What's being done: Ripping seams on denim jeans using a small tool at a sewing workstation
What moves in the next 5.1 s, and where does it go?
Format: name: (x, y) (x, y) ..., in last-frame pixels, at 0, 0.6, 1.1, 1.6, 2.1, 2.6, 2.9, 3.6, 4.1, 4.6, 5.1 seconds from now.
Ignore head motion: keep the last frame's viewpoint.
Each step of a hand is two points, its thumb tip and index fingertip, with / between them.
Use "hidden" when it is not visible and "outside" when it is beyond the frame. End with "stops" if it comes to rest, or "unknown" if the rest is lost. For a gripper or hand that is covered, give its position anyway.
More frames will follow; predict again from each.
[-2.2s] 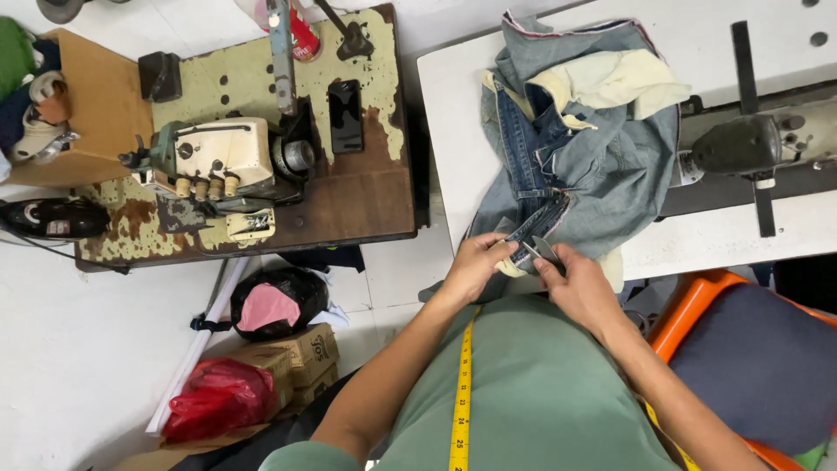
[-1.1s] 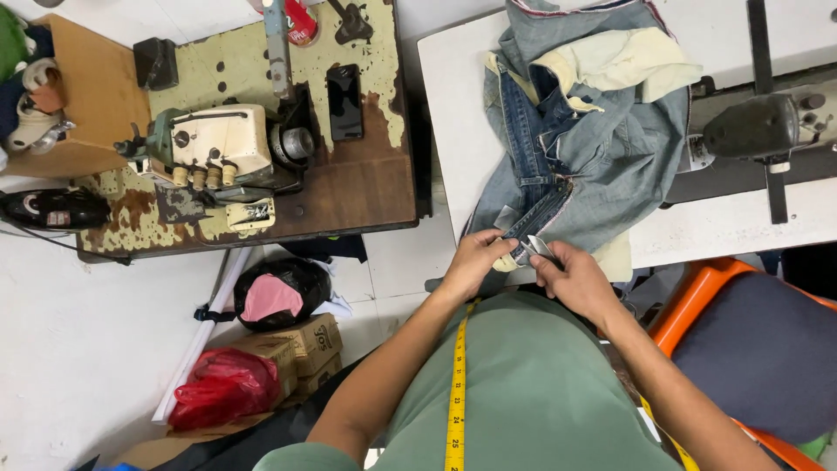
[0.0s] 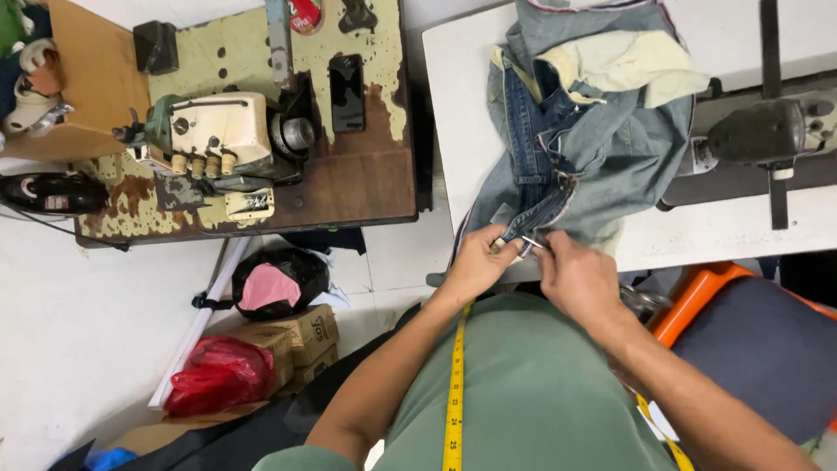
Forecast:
metal tailor's scissors: (588, 276) (610, 280) (614, 282) (621, 280) (618, 281) (583, 259) (605, 307) (607, 317) (610, 300) (596, 241) (622, 289)
left hand: (517, 243)/(518, 245) (532, 227)/(534, 228) (538, 235)/(538, 235) (531, 226)/(532, 221) (531, 229)/(530, 235) (532, 239)/(532, 248) (537, 242)/(530, 260) (544, 244)/(541, 255) (545, 247)/(537, 266) (532, 248)/(522, 268) (540, 252)/(524, 271)
right hand: (539, 253)/(552, 251) (551, 241)/(572, 244) (554, 244)/(563, 243) (561, 237)/(571, 237) (551, 236)/(570, 243) (547, 249)/(558, 254) (550, 253)/(554, 263) (547, 251)/(552, 264) (554, 249)/(560, 259) (553, 241)/(564, 243) (558, 236)/(562, 241)

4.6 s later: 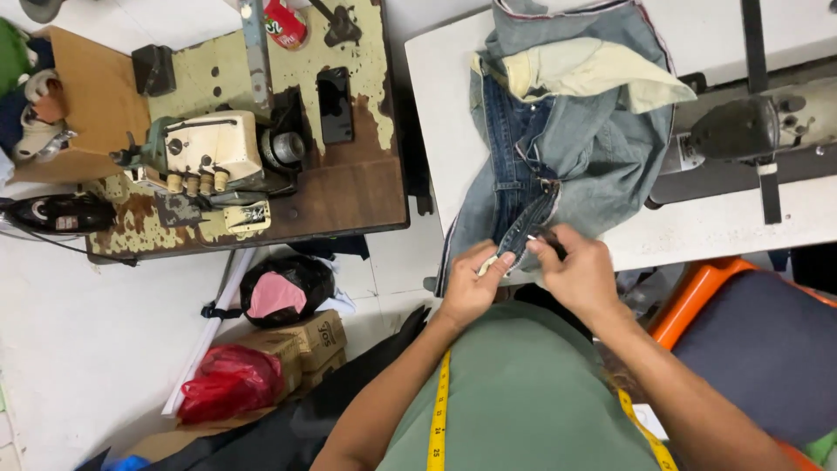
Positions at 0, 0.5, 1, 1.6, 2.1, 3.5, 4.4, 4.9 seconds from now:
blue denim jeans: (565, 136) (565, 138) (562, 145) (564, 142) (554, 158) (551, 155) (541, 149) (540, 160)
metal tailor's scissors: (556, 249) (580, 295) (677, 265) (728, 200) stops
left hand: (510, 253)/(502, 274) (519, 258)/(505, 277) (492, 247)/(494, 253) (542, 264)/(536, 258) (536, 253)/(532, 250) (512, 223)/(489, 240) (469, 225)/(463, 243) (455, 261)/(462, 250)
right hand: (534, 245)/(545, 247) (538, 240)/(543, 245) (601, 248)/(609, 245) (565, 237)/(573, 264) (526, 256)/(538, 289) (567, 225)/(562, 257) (701, 42)/(671, 104) (632, 313)/(658, 341)

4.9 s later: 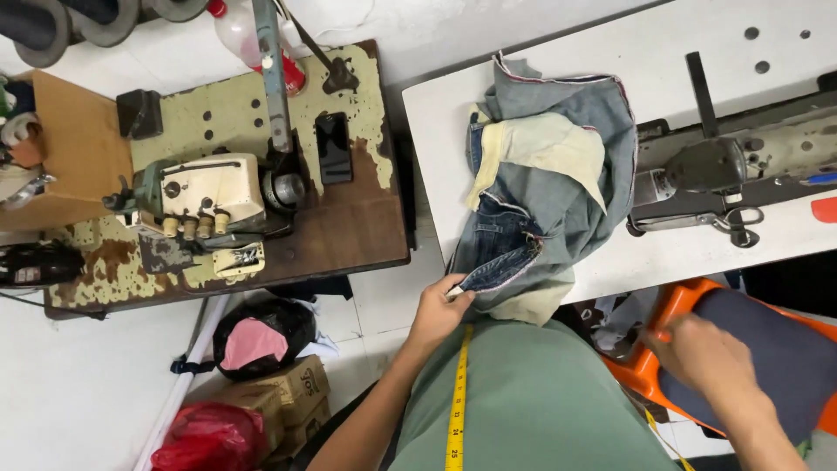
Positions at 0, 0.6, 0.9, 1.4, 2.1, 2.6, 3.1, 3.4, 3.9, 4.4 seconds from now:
blue denim jeans: (547, 194) (540, 225) (566, 264) (555, 262) (557, 262) (566, 263) (556, 241) (556, 253) (533, 211) (529, 216)
left hand: (472, 292)/(477, 281) (485, 179)/(468, 157) (563, 238)/(570, 191) (541, 222)/(526, 190) (539, 224)/(528, 203) (549, 247)/(542, 259) (556, 244)/(547, 262) (531, 225)/(519, 216) (524, 248)/(534, 246) (509, 264)/(511, 260)
right hand: (644, 331)/(670, 357) (592, 225)/(587, 192) (562, 245)/(558, 242) (565, 228)/(581, 192) (566, 228)/(557, 234) (553, 256)/(565, 279) (574, 239)/(579, 273) (582, 213)/(554, 251) (553, 242)/(554, 246) (533, 251)/(531, 252)

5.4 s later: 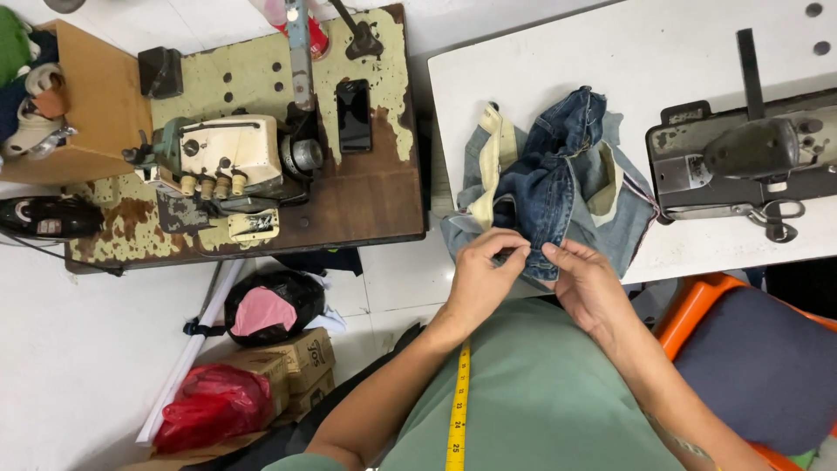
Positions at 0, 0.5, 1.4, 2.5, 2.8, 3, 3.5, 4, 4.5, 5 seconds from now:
left hand: (525, 248)/(532, 243) (519, 246)/(515, 248) (508, 207)/(521, 218) (529, 212)/(527, 220) (537, 215)/(529, 215) (535, 217)/(529, 218) (536, 223)/(524, 190) (537, 232)/(527, 191) (537, 235)/(532, 196) (534, 228)/(523, 192)
right hand: (546, 248)/(543, 244) (535, 255)/(533, 255) (534, 232)/(547, 204) (546, 209)/(542, 210) (534, 243)/(523, 238) (566, 223)/(556, 218) (560, 229)/(547, 236) (561, 235)/(552, 232) (553, 228)/(560, 236) (553, 225)/(550, 220)

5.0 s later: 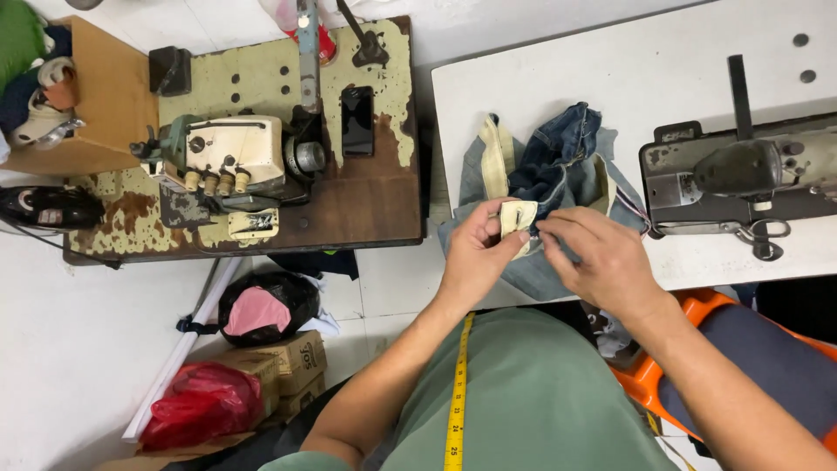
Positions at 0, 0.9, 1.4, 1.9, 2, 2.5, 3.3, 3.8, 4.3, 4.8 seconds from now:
left hand: (527, 234)/(517, 198) (528, 226)/(519, 187) (531, 227)/(524, 190) (537, 236)/(534, 196) (530, 228)/(523, 194) (535, 233)/(530, 194) (534, 227)/(528, 192) (524, 223)/(514, 197) (516, 235)/(513, 214) (535, 242)/(536, 241)
right hand: (544, 231)/(541, 226) (547, 227)/(551, 217) (550, 231)/(547, 230) (548, 229)/(551, 234) (573, 221)/(573, 222) (552, 230)/(549, 231) (551, 224)/(548, 224) (580, 203)/(578, 213) (544, 239)/(546, 248) (550, 245)/(548, 256)

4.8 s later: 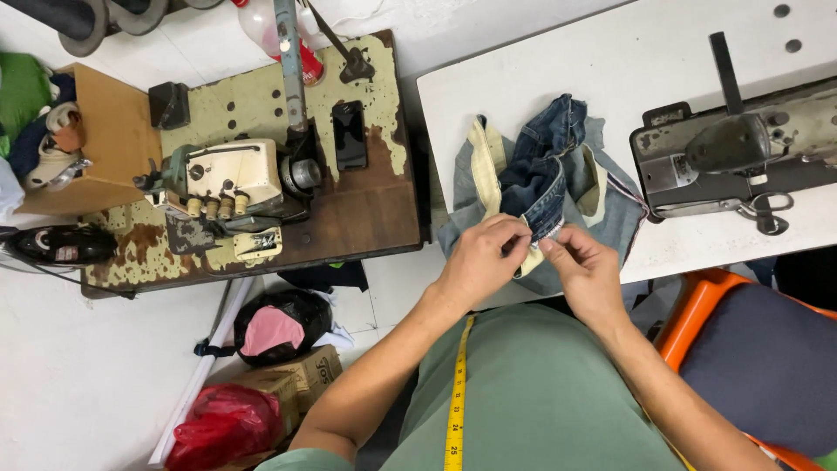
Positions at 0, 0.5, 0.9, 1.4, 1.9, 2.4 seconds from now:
left hand: (529, 237)/(529, 235) (503, 237)/(508, 237) (522, 244)/(525, 244) (520, 252)/(516, 255) (515, 248)/(523, 242) (518, 244)/(512, 240)
right hand: (545, 238)/(544, 249) (541, 246)/(550, 254) (543, 248)/(545, 261) (533, 252)/(543, 261) (540, 261)/(549, 263) (541, 247)/(556, 222)

